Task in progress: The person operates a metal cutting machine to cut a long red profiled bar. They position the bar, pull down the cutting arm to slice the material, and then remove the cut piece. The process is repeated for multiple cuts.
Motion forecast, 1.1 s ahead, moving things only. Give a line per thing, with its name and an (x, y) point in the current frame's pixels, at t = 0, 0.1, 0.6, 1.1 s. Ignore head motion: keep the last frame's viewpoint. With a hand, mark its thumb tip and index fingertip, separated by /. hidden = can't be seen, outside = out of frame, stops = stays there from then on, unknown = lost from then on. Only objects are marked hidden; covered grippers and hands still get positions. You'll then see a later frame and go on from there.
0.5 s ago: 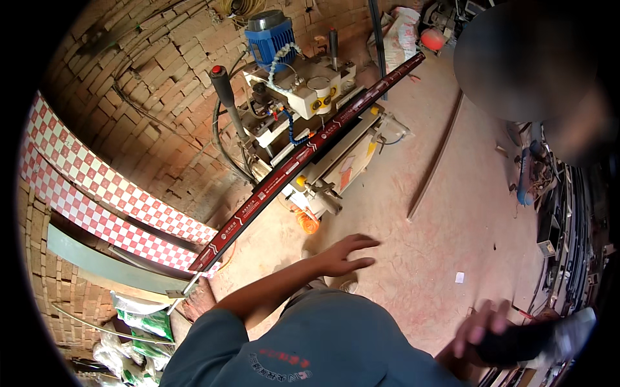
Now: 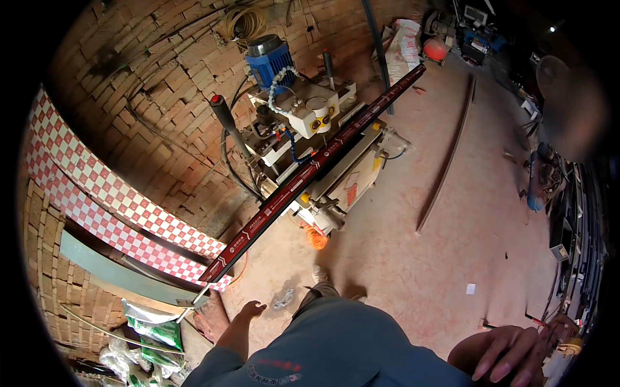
black smartphone: (538, 349) (542, 348) (558, 343) hidden
left hand: (269, 307)/(260, 305) (276, 308)/(267, 304) (318, 280)/(313, 271) (426, 224)/(426, 217)

